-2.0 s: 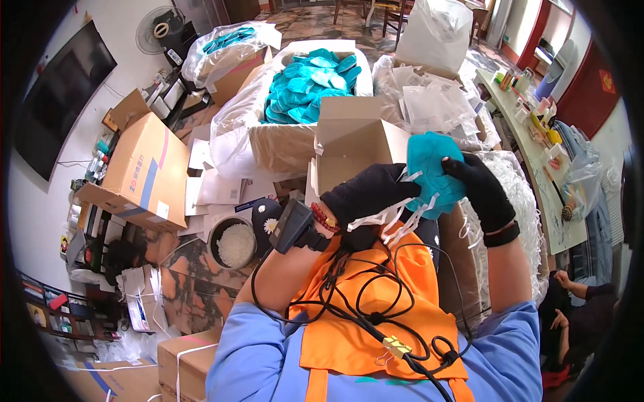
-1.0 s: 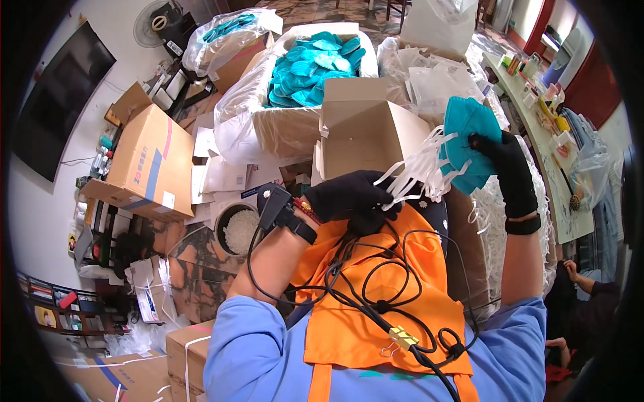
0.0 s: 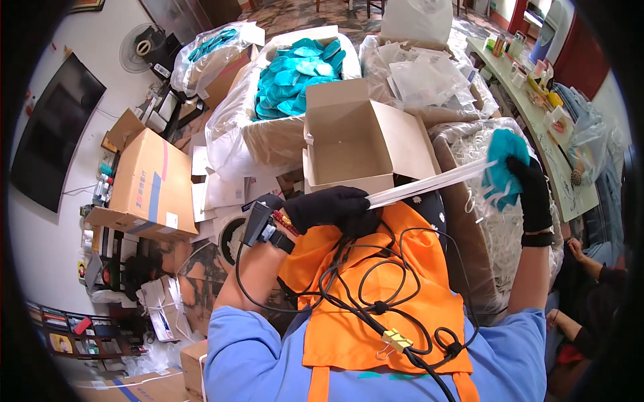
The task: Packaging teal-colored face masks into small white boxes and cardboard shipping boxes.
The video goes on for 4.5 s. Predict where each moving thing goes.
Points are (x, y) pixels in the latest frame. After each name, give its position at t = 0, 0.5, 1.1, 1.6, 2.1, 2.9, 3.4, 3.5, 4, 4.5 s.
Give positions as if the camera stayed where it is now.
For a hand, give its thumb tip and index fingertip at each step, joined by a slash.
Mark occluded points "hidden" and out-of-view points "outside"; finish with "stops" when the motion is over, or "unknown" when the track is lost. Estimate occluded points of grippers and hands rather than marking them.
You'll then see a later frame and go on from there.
bunch of teal face masks with white straps: (504, 168) (395, 240) (379, 292) (396, 237) (377, 239) (371, 244) (382, 231) (394, 232) (427, 298) (403, 229)
left hand: (366, 202)/(368, 212) (383, 212)/(377, 207) (393, 271)/(401, 259) (373, 267)/(378, 253) (368, 266)/(372, 238) (356, 249)/(365, 230) (358, 256)/(367, 243) (364, 267)/(373, 261) (359, 300)/(355, 292) (378, 251)/(395, 235)
right hand: (512, 161)/(506, 156) (395, 246)/(386, 228) (381, 284)/(358, 256) (406, 222)/(390, 222) (389, 238)/(376, 226) (377, 247)/(370, 229) (394, 225)/(380, 222) (411, 215)/(391, 216) (423, 293)/(402, 271) (410, 223)/(403, 208)

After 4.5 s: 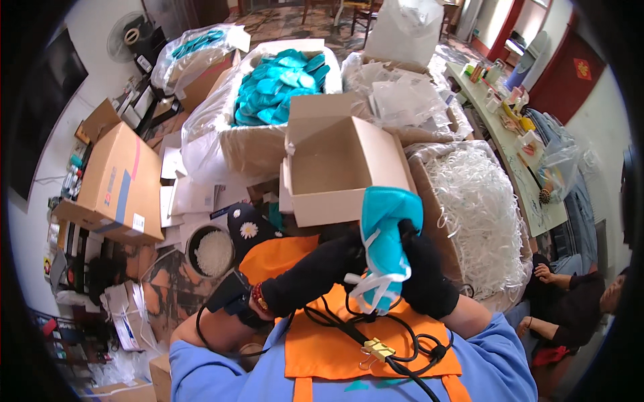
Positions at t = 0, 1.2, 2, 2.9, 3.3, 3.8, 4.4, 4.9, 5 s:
bunch of teal face masks with white straps: (387, 239) (356, 240) (340, 248) (423, 332) (491, 200) (407, 189) (433, 153) (429, 157) (428, 158)
left hand: (365, 260)/(379, 244) (343, 257)/(348, 235) (300, 243)/(306, 234) (320, 309)/(332, 304) (194, 245)/(195, 240) (217, 214)/(218, 203) (348, 203)/(380, 228) (370, 237)/(377, 234) (370, 231)/(377, 233)
right hand: (395, 233)/(386, 220) (368, 229)/(352, 229) (363, 241)/(347, 236) (412, 333)/(400, 333) (497, 201)/(482, 193) (418, 189)/(416, 176) (448, 144)/(438, 138) (447, 144)/(433, 139) (445, 143)/(430, 139)

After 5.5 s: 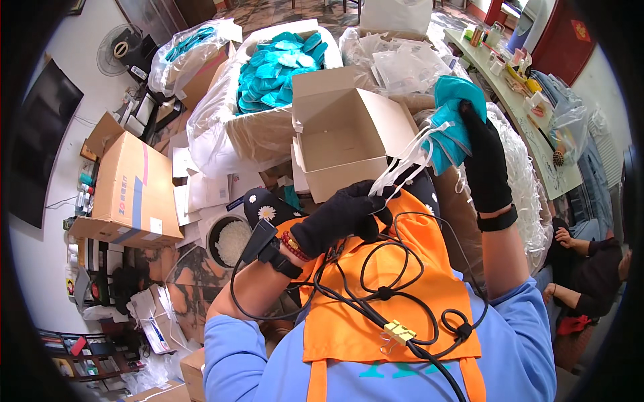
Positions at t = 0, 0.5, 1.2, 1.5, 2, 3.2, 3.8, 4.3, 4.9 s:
bunch of teal face masks with white straps: (454, 123) (457, 121) (455, 113) (449, 117) (445, 125) (498, 118) (467, 131) (470, 132) (451, 143)
left hand: (382, 203)/(391, 201) (384, 211)/(393, 202) (388, 206)/(396, 204) (398, 209)/(399, 202) (388, 194)/(388, 183) (378, 194)/(381, 199) (390, 214)/(401, 197) (386, 203)/(390, 213) (384, 234)/(392, 226)
right hand: (468, 108)/(455, 109) (473, 106)/(461, 106) (462, 103)/(456, 98) (458, 108)/(450, 105) (455, 118)/(447, 114) (513, 111)/(506, 106) (475, 122)/(470, 121) (481, 121)/(474, 120) (475, 133)/(461, 117)

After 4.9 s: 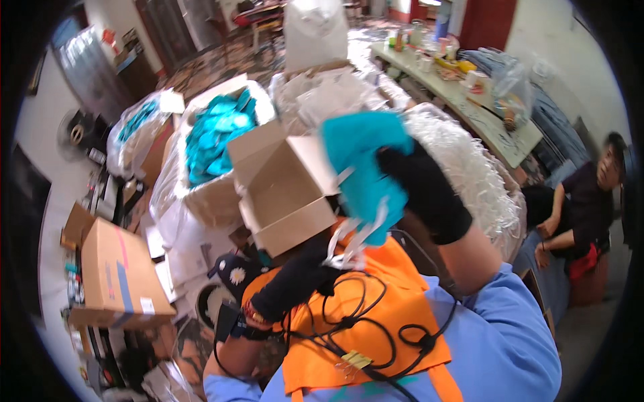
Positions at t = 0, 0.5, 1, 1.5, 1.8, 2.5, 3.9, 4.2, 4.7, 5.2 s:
bunch of teal face masks with white straps: (366, 171) (377, 192) (336, 270) (302, 295) (365, 314) (431, 170) (317, 266) (329, 278) (331, 272) (308, 267)
left hand: (335, 271)/(342, 261) (329, 263)/(335, 257) (314, 263)/(316, 238) (317, 265)/(327, 238) (251, 254)/(253, 241) (205, 314)/(205, 310) (321, 265)/(319, 225) (317, 285)/(316, 247) (316, 244)/(313, 241) (291, 230)/(286, 238)
right hand: (377, 158)/(364, 146) (391, 178)/(368, 171) (341, 279)/(322, 259) (322, 320)/(287, 281) (356, 277)/(326, 243) (448, 161)/(442, 145) (318, 255)/(296, 209) (335, 272)/(328, 255) (327, 249)/(323, 235) (335, 241)/(336, 238)

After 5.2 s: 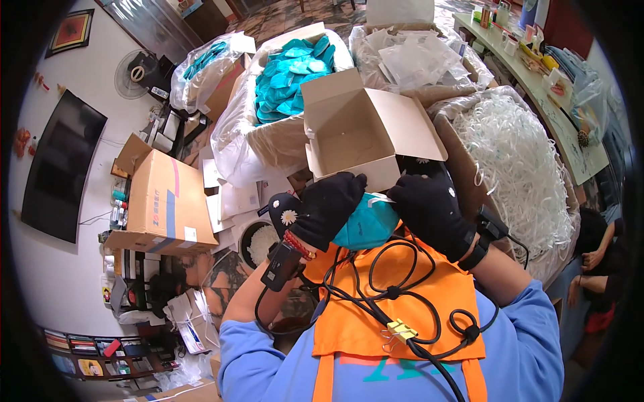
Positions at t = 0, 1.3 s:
bunch of teal face masks with white straps: (365, 222) (343, 222)
left hand: (358, 181)/(351, 187) (346, 172)/(342, 176)
right hand: (400, 202)/(402, 199) (337, 292)/(353, 283)

